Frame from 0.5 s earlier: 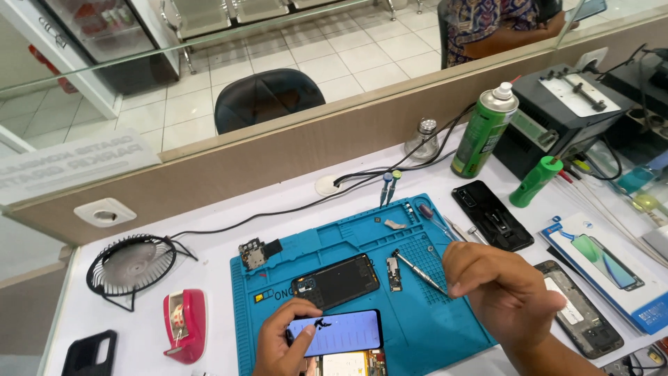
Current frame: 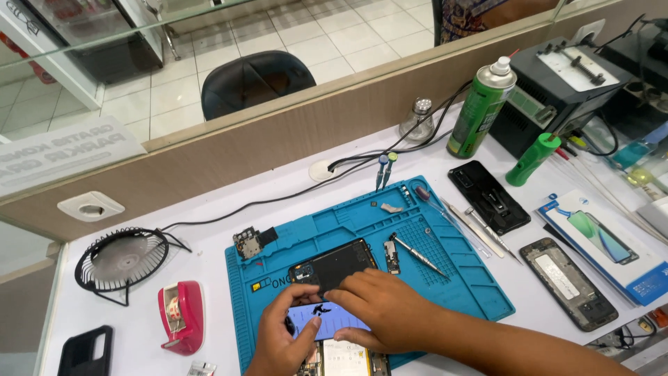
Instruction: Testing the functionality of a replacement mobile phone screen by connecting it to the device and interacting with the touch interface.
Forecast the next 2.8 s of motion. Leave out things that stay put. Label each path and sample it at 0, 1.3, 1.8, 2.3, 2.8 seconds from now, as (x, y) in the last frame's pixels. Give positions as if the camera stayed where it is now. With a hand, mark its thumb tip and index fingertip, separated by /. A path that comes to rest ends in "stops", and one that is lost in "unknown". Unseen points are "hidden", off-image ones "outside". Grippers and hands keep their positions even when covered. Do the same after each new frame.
lit replacement phone screen: (332, 320) (318, 316) (316, 317) (323, 319) (326, 317)
left hand: (316, 316)/(318, 288) (312, 310)/(308, 278) (310, 309)/(309, 281) (318, 322)/(310, 271) (317, 313)/(313, 280)

